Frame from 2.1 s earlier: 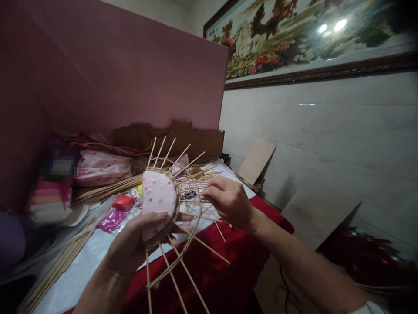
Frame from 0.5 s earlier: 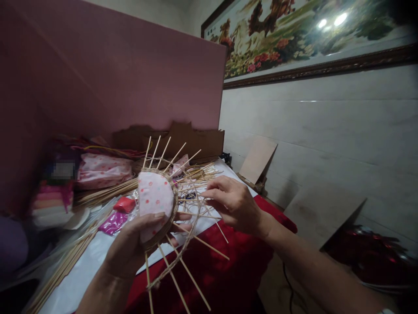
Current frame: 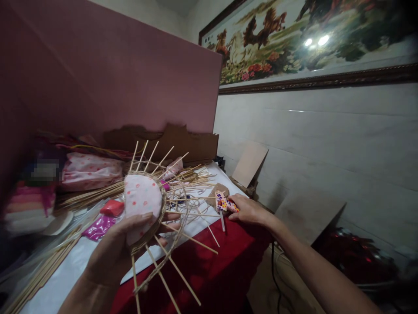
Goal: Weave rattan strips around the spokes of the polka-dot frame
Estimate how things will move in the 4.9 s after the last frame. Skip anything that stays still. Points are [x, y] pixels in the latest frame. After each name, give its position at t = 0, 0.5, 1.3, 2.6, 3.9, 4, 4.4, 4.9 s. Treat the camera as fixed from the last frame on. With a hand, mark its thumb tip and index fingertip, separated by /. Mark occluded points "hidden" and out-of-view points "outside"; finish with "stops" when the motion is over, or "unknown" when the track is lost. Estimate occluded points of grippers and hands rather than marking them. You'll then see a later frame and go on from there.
floral hot glue gun: [225, 204] [225, 203] [242, 188] [220, 201] stops
left hand: [157, 218]/[166, 209] [157, 219]/[163, 209] [157, 218]/[165, 210] [161, 221]/[176, 220] stops
right hand: [229, 213]/[227, 203] [231, 209]/[227, 200] [238, 189]/[236, 192] [220, 216]/[218, 219] [217, 214]/[217, 220] [217, 214]/[220, 221] [219, 213]/[224, 222] [218, 215]/[219, 222]

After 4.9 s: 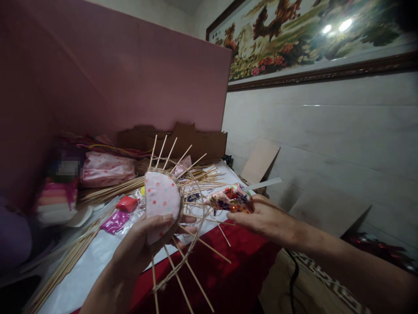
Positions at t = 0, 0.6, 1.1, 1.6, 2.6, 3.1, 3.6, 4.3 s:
polka-dot frame with wooden spokes: [169, 209] [169, 209] [168, 209] [158, 208] [162, 209] [166, 210] stops
floral hot glue gun: [232, 201] [231, 200] [247, 185] [256, 176] [248, 191] [242, 203] stops
thin rattan weaving strip: [201, 197] [201, 197] [201, 198] [194, 200] [211, 202] [217, 198] [210, 195] [208, 196]
left hand: [174, 218]/[188, 218] [173, 219]/[189, 219] [173, 218]/[188, 218] [165, 212]/[176, 205] [165, 214]/[177, 209] [169, 217]/[184, 214] [173, 218]/[188, 217] [173, 219]/[187, 219]

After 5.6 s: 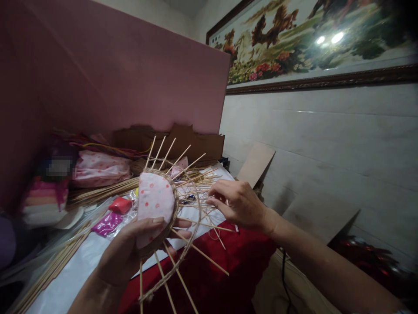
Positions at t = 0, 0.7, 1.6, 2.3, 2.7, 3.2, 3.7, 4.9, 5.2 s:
polka-dot frame with wooden spokes: [163, 212] [158, 212] [170, 216] [167, 216] [166, 218] [164, 216] [161, 213] [50, 129] outside
thin rattan weaving strip: [206, 201] [205, 203] [212, 188] [211, 186] [214, 185] [202, 186] [199, 213] [179, 176] [147, 151]
left hand: [165, 222]/[179, 219] [159, 218]/[171, 214] [173, 228]/[187, 226] [169, 227]/[182, 224] [166, 228]/[181, 231] [164, 225]/[177, 230] [161, 210]/[171, 202] [30, 128]/[79, 109] unknown
right hand: [210, 200]/[212, 199] [213, 214]/[205, 201] [220, 185]/[216, 186] [215, 183]/[214, 185] [223, 184]/[222, 180] [210, 182]/[208, 179] [224, 234]/[206, 230] [204, 175]/[202, 175] [150, 159]/[152, 143]

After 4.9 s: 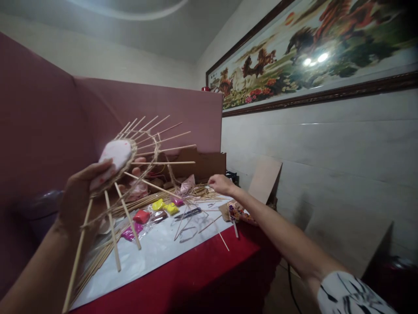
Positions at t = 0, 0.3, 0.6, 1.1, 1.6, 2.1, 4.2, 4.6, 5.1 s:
polka-dot frame with wooden spokes: [121, 165] [113, 136] [109, 123] [104, 135] [127, 143] [125, 144] [63, 158] [89, 146] [67, 150]
thin rattan weaving strip: [186, 189] [164, 172] [160, 170] [188, 162] [167, 167] [172, 169] hidden hidden [193, 193]
left hand: [117, 165]/[132, 153] [107, 129]/[127, 120] [102, 116]/[123, 113] [100, 131]/[114, 126] [125, 139]/[136, 133] [122, 140]/[135, 134] [48, 152]/[67, 141] [80, 137]/[96, 128] [55, 142]/[74, 131]
right hand: [205, 187]/[204, 188] [165, 177]/[166, 166] [157, 181]/[162, 176] [193, 150]/[195, 153] [178, 168]/[176, 169] [172, 165]/[175, 165] unknown

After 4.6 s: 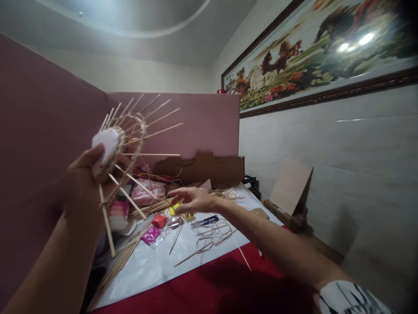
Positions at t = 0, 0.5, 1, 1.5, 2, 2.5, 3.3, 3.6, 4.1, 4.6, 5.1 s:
polka-dot frame with wooden spokes: [114, 154] [96, 159] [163, 190] [186, 207] [189, 220] [186, 231] [188, 235] [188, 234] [188, 232] [188, 234] [189, 235]
floral hot glue gun: [254, 226] [254, 226] [254, 226] [254, 226] [254, 226] hidden hidden hidden [260, 223] [260, 220] [273, 210]
thin rattan weaving strip: hidden [210, 199] [206, 198] [218, 206] [225, 200] [218, 211] [223, 217] [226, 214] [220, 215] stops
left hand: [106, 147]/[119, 138] [86, 152]/[102, 141] [162, 187]/[165, 179] [185, 209]/[188, 199] [185, 212]/[190, 210] [185, 221]/[192, 220] [189, 224]/[195, 221] [189, 221]/[192, 221] [191, 221]/[194, 217] [192, 221]/[194, 218] [194, 223]/[194, 228]
right hand: [174, 211]/[170, 196] [213, 198]/[212, 195] [206, 189]/[204, 185] [239, 200]/[229, 202] [244, 190]/[239, 195] [221, 217]/[215, 200] [226, 213]/[225, 216] [231, 214]/[227, 211] [265, 235]/[261, 222] [266, 229]/[261, 223] [269, 210]/[268, 219]

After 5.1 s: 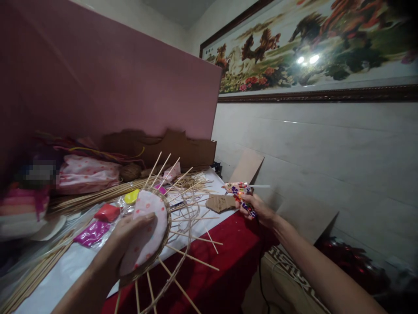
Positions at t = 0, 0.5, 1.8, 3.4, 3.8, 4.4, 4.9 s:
polka-dot frame with wooden spokes: [150, 234] [154, 236] [152, 237] [152, 237] [145, 233] [140, 236] [144, 240]
floral hot glue gun: [242, 195] [221, 199] [215, 208] [239, 183] [225, 208] hidden hidden
thin rattan weaving strip: [193, 207] [192, 207] [191, 211] [191, 214] [189, 209] [192, 203] [196, 215]
left hand: [158, 217]/[157, 223] [159, 218]/[161, 226] [160, 218]/[161, 225] [157, 217]/[158, 224] [150, 214]/[151, 218] [143, 220]/[148, 215] [147, 225]/[151, 219]
right hand: [240, 195]/[237, 204] [217, 213]/[227, 223] [212, 219]/[212, 224] [231, 192]/[235, 206] [231, 211]/[228, 205] [207, 211]/[197, 198] [204, 219]/[203, 217]

